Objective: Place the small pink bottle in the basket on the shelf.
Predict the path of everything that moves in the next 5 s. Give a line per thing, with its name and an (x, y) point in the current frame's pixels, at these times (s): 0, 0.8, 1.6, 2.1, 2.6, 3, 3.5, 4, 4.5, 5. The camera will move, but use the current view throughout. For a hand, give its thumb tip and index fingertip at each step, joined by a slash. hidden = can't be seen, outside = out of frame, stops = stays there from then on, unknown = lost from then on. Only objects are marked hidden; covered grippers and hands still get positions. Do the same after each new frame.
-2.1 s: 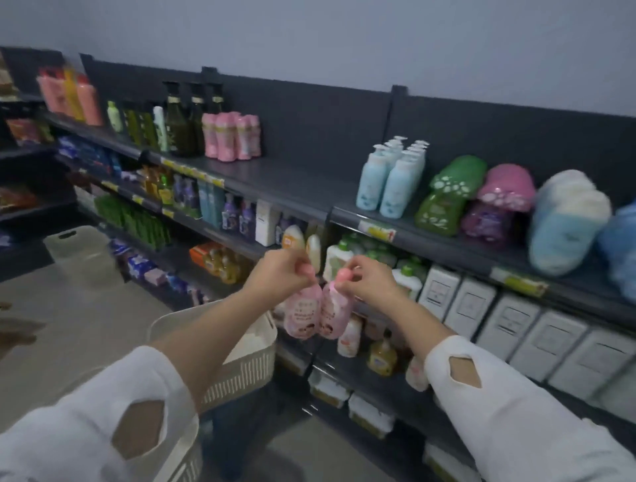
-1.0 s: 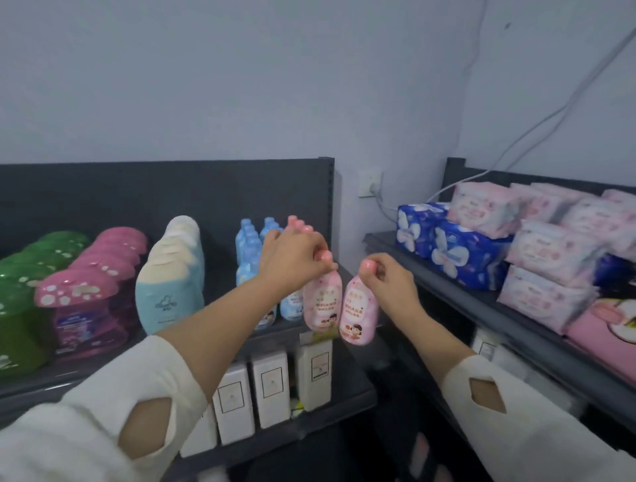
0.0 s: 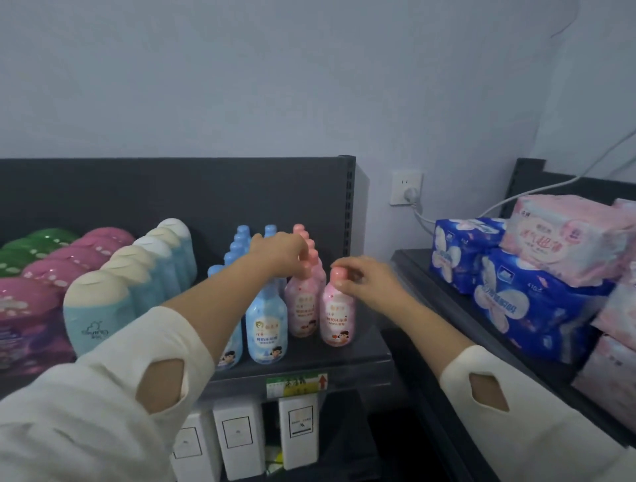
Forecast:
small pink bottle: (302, 303) (304, 298) (308, 288) stops
small pink bottle: (337, 311) (325, 319) (314, 320) stops
left hand: (308, 267)/(303, 265) (321, 261)/(315, 262) (287, 253)/(290, 261) (282, 257)/(281, 266) (233, 263)/(242, 262) (234, 258)/(244, 255) (245, 257)/(254, 255) (249, 259)/(257, 257) (243, 248)/(250, 251) (250, 259)/(262, 255)
right hand: (336, 281)/(330, 265) (325, 287)/(320, 269) (311, 287)/(312, 282) (303, 258)/(305, 255) (276, 260)/(260, 258) (260, 268)/(252, 255) (274, 271)/(268, 260) (274, 270)/(271, 262) (275, 247)/(271, 240) (269, 260)/(267, 256)

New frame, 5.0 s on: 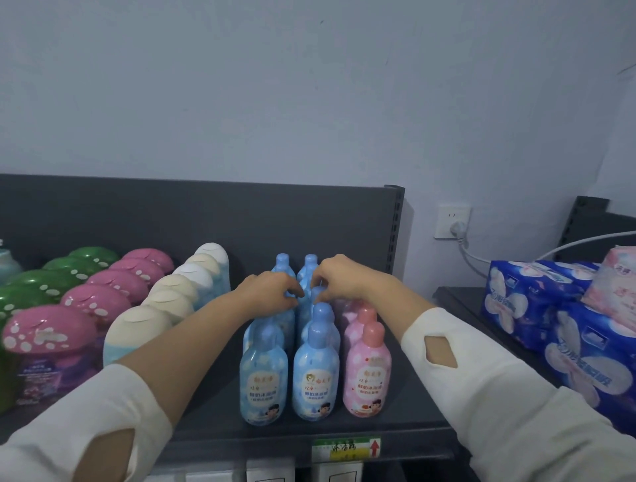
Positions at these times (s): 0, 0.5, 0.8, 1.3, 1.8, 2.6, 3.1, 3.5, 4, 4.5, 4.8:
left hand: (296, 296)/(307, 291) (288, 279)/(297, 280) (297, 272)/(304, 271) (303, 265)/(311, 269) (298, 269)/(309, 271) (284, 267)/(290, 265) (286, 266)/(292, 265) (290, 258)/(291, 261) (283, 253)/(289, 254) (285, 251)/(292, 250) (296, 243)/(302, 245)
right hand: (314, 297)/(311, 291) (323, 270)/(318, 268) (315, 282)/(304, 276) (320, 284)/(313, 278) (316, 283)/(308, 277) (318, 269)/(310, 267) (316, 269)/(306, 264) (319, 256)/(310, 252) (314, 259)/(307, 257) (311, 260)/(307, 250) (316, 251)/(313, 238)

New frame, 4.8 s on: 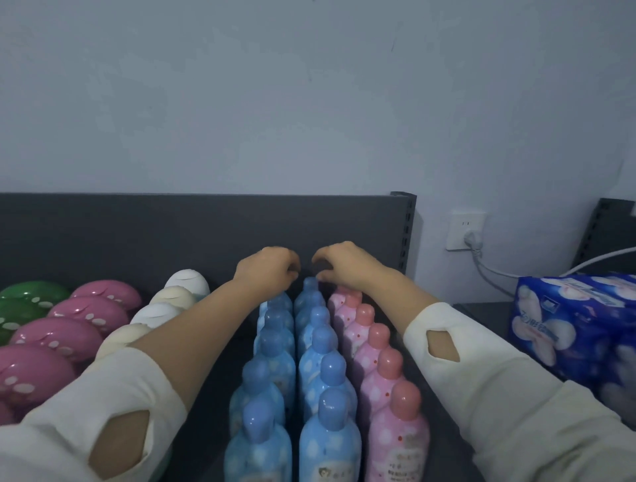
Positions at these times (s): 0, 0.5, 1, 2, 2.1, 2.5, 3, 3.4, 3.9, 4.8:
small pink bottle: (382, 386) (382, 386) (382, 386) (382, 386) (382, 386) (382, 386) (383, 376) (385, 377) (400, 402) (400, 402)
small pink bottle: (397, 441) (397, 441) (397, 441) (395, 443) (395, 442) (401, 453) (400, 460) stops
left hand: (292, 268)/(299, 268) (320, 274)/(331, 275) (363, 406)/(357, 346) (352, 441)/(358, 374) (354, 438)/(360, 372) (366, 426)/(366, 369) (351, 369)/(359, 343) (358, 369)/(361, 346) (311, 365)/(320, 343) (245, 384)/(262, 347)
right hand: (317, 275)/(311, 259) (341, 276)/(333, 258) (407, 390)/(405, 340) (378, 438)/(409, 392) (379, 439)/(410, 392) (388, 405)/(411, 387) (393, 359)/(397, 346) (395, 359)/(403, 351) (382, 345)/(375, 332) (250, 429)/(255, 404)

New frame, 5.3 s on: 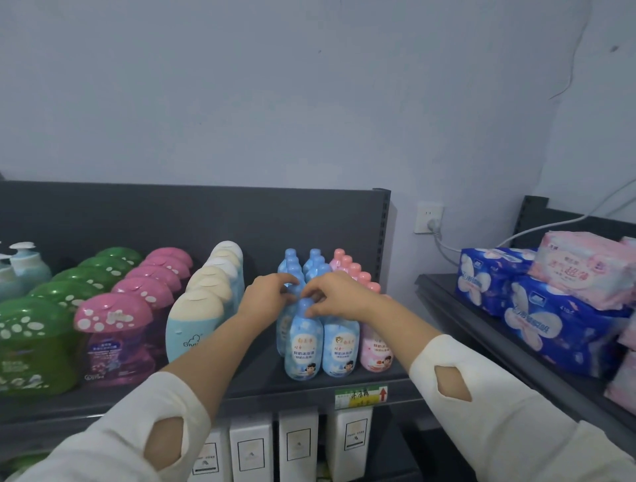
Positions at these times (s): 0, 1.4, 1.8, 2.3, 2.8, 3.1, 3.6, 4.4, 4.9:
left hand: (296, 293)/(298, 281) (280, 314)/(284, 307) (278, 303)/(282, 297) (281, 321)/(283, 308) (281, 307)/(286, 293) (290, 304)/(293, 292) (203, 297)/(212, 278) (170, 272)/(185, 258) (195, 243)/(203, 230)
right hand: (305, 311)/(300, 297) (296, 290)/(289, 280) (294, 303)/(299, 295) (301, 309)/(301, 303) (344, 274)/(331, 280) (344, 278)/(330, 286) (257, 285)/(245, 284) (226, 256)/(223, 255) (228, 232)/(226, 225)

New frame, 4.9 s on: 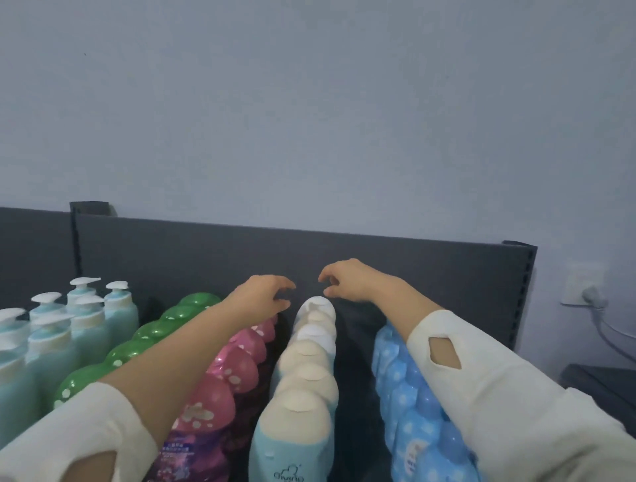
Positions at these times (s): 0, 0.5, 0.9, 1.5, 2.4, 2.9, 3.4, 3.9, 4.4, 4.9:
left hand: (286, 301)/(294, 284) (292, 311)/(301, 303) (295, 313)/(307, 312) (299, 309)/(307, 308) (298, 324)/(306, 325) (299, 324)/(307, 319) (297, 338)/(304, 329) (297, 333)/(303, 331) (299, 327)/(303, 323) (286, 347)/(290, 341)
right hand: (323, 290)/(319, 279) (318, 311)/(313, 302) (321, 311)/(315, 301) (320, 291)/(322, 290) (326, 325)/(321, 314) (327, 326)/(323, 307) (318, 340)/(316, 323) (322, 348)/(318, 327) (326, 340)/(322, 312) (308, 351)/(305, 337)

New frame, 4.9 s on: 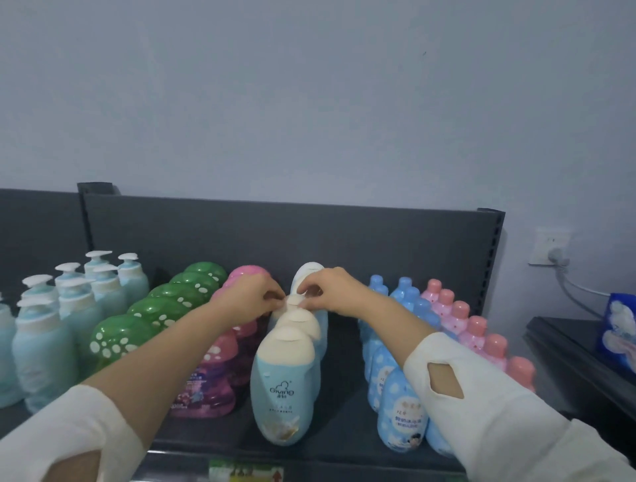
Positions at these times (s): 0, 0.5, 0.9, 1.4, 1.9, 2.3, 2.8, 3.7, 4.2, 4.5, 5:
teal oval bottle with cream cap: (283, 386) (283, 386) (283, 386) (283, 386) (283, 386) (283, 386) (283, 386) (284, 385) (292, 392) (290, 393) (284, 410)
left hand: (279, 303)/(283, 298) (284, 309)/(290, 303) (286, 308)/(291, 302) (287, 309)/(292, 301) (285, 320)/(289, 315) (288, 321)/(290, 318) (286, 327)/(286, 321) (273, 325)/(283, 310) (284, 380)/(276, 347) (282, 380)/(274, 348) (163, 371)/(170, 336)
right hand: (298, 304)/(295, 294) (307, 310)/(299, 297) (308, 310)/(301, 298) (310, 311)/(303, 289) (303, 320)/(305, 310) (308, 327)/(309, 316) (309, 324)/(307, 316) (277, 358)/(289, 327) (301, 348)/(306, 331) (302, 349)/(306, 330) (203, 354)/(206, 317)

